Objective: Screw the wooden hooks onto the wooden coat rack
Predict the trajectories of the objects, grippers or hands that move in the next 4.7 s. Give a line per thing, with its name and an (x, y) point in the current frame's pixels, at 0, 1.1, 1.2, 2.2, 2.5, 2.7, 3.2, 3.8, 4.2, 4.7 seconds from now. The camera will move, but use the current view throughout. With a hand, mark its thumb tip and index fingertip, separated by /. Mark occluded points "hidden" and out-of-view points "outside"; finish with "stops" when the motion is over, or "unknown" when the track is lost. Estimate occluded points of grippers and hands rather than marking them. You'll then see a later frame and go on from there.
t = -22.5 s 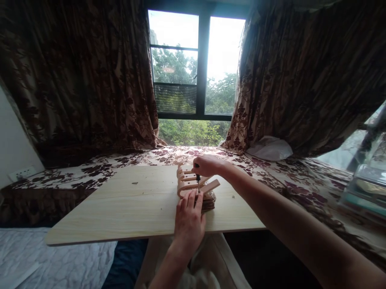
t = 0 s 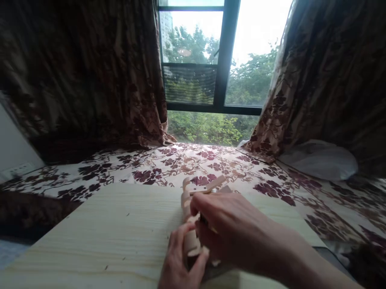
left hand: (202, 240)/(197, 218) (200, 219)/(203, 215) (199, 218)/(203, 216) (199, 216)/(201, 217) (198, 216)/(202, 217) (198, 216)/(201, 217) (197, 217)/(201, 218) (201, 216)/(202, 217) stops
right hand: (207, 220)/(203, 220) (203, 192)/(198, 189) (202, 190)/(197, 186) (204, 189)/(205, 189) (201, 192)/(208, 192) (202, 190)/(204, 194) (200, 189)/(208, 194) (198, 192)/(208, 194) (196, 189)/(206, 191) (197, 191)/(196, 187)

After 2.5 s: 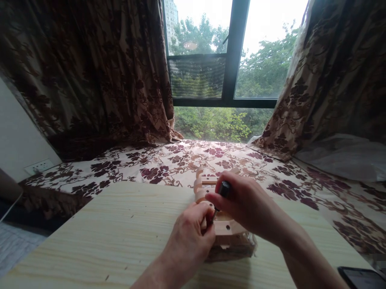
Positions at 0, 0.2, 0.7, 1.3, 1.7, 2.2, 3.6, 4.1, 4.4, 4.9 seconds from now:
right hand: (213, 198)/(220, 198) (213, 197)/(216, 201) (211, 194)/(221, 201) (209, 198)/(220, 200) (206, 193)/(218, 197) (208, 197)/(206, 192) (209, 201)/(200, 187) (211, 194)/(203, 181) (210, 195)/(205, 182) (213, 201)/(204, 187)

